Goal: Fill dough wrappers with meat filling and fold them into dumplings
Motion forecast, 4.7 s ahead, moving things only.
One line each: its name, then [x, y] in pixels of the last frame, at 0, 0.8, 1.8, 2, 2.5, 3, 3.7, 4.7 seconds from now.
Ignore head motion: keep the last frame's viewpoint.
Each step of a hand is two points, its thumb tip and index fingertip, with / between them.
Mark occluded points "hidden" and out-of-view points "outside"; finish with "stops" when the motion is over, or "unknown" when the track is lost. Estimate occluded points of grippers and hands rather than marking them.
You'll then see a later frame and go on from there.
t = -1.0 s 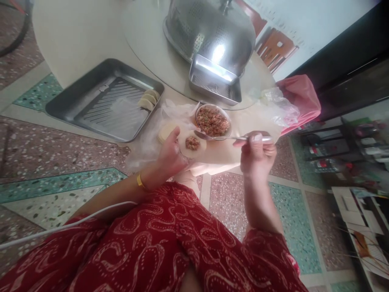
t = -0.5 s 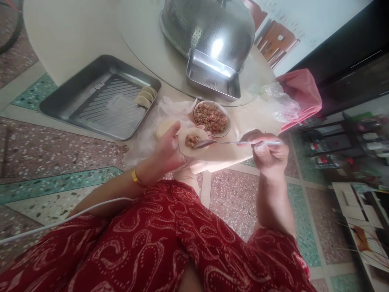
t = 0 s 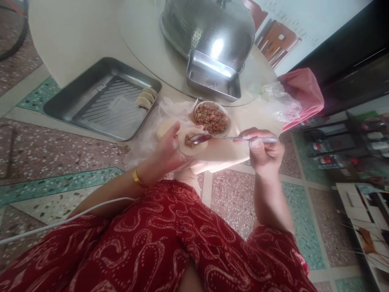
metal spoon: [230, 138] [215, 141] [214, 139] [219, 139] [225, 135] [228, 134] [225, 132] [235, 124]
dumpling wrapper with meat filling: [192, 142] [190, 138] [184, 132] [187, 134] [190, 137] stops
left hand: [180, 123]/[202, 125] [177, 121]/[197, 118] [170, 122]/[186, 109] [173, 122]/[191, 114] [179, 121]/[198, 121] [178, 122]/[199, 121] [180, 121]/[199, 122] [179, 122]/[200, 125]
right hand: [249, 141]/[243, 138] [230, 146]/[226, 141] [235, 141]/[229, 146] [236, 142]/[232, 146] [239, 134]/[241, 138] [243, 132]/[243, 136] [242, 126]/[239, 132] [242, 132]/[245, 131]

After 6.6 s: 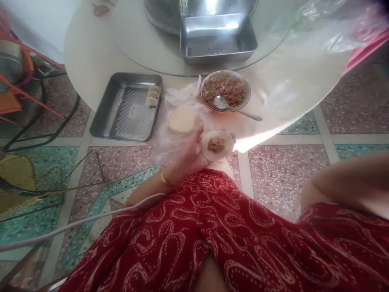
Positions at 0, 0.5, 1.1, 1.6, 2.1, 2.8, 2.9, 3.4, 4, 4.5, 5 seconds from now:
dumpling wrapper with meat filling: [216, 145] [213, 144] [210, 145] [214, 142] [220, 137] [229, 130] [227, 131] [223, 131] [224, 131] [217, 117] [220, 117]

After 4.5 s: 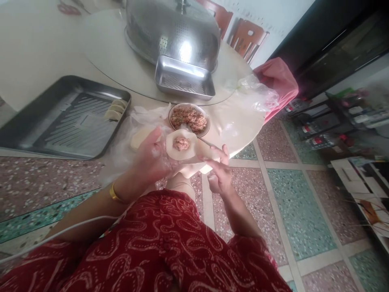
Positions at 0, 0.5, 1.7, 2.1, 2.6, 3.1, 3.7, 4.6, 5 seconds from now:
dumpling wrapper with meat filling: [181, 144] [183, 144] [194, 149] [190, 153] [184, 150] [184, 143] [192, 146] [184, 144] [180, 144]
left hand: [162, 128]/[190, 131] [163, 126]/[191, 131] [180, 131]/[204, 133] [178, 135]/[199, 133] [174, 132]/[196, 130] [165, 127]/[191, 128] [172, 129]/[196, 131] unknown
right hand: [205, 175]/[199, 157] [204, 170]/[197, 149] [234, 138]/[225, 122] [196, 151]/[183, 135] [183, 163]/[173, 143] [176, 177]/[169, 155] [243, 129]/[235, 125] [186, 162]/[179, 143] [177, 170]/[169, 150]

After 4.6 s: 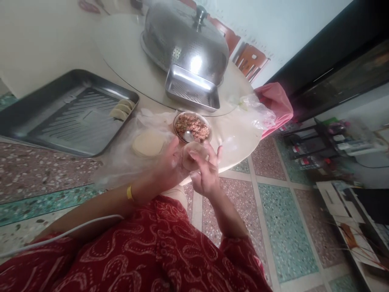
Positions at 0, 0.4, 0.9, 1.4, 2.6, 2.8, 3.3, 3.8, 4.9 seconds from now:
dumpling wrapper with meat filling: [190, 154] [187, 153] [188, 152] [189, 151] [193, 159] [196, 164] [194, 167] [193, 173] [196, 173]
right hand: [191, 171]/[186, 152] [180, 178]/[175, 158] [180, 186]/[176, 167] [189, 186]/[185, 174] [203, 177]/[208, 172] [201, 174]/[202, 171] [192, 178]/[191, 184] [190, 182]/[187, 184] [192, 173]/[188, 165]

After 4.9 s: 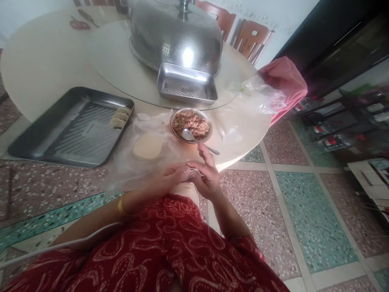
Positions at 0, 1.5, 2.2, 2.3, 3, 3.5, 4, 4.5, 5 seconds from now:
dumpling wrapper with meat filling: [194, 172] [180, 162] [179, 163] [179, 163] [177, 164] [174, 167] [171, 168] stops
left hand: [190, 169]/[199, 178] [176, 158]/[177, 163] [170, 160]/[174, 161] [168, 162]/[171, 164] [168, 161]/[172, 162] [167, 163]/[164, 169] [163, 165]/[168, 172] [162, 167]/[167, 170] [163, 169]/[163, 170]
right hand: [191, 172]/[185, 165] [181, 165]/[180, 164] [186, 161]/[179, 158] [185, 161]/[179, 158] [181, 165]/[178, 163] [177, 168]/[174, 166] [172, 171]/[169, 170] [171, 170]/[164, 165] [173, 168]/[168, 166]

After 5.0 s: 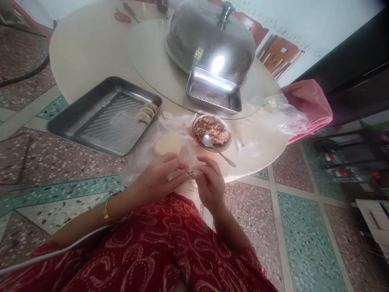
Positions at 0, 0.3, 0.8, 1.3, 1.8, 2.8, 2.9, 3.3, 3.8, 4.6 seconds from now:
dumpling wrapper with meat filling: [193, 173] [193, 173] [192, 174] [193, 172] [191, 167] [203, 172] [202, 172] [202, 174] [203, 173] [207, 174]
left hand: [188, 172]/[186, 174] [187, 170]/[186, 172] [187, 170]/[186, 174] [189, 170]/[189, 170] [193, 173]/[196, 159] [197, 166]/[199, 165] [196, 167]/[199, 165] [203, 178]/[201, 175] [202, 173]/[199, 170] [205, 175]/[201, 173]
right hand: [195, 173]/[191, 170] [196, 172]/[192, 169] [194, 175]/[190, 171] [196, 173]/[191, 167] [195, 169]/[188, 157] [213, 177]/[208, 172] [213, 177]/[207, 173] [214, 171]/[209, 172] [213, 179]/[212, 176] [218, 178]/[217, 173]

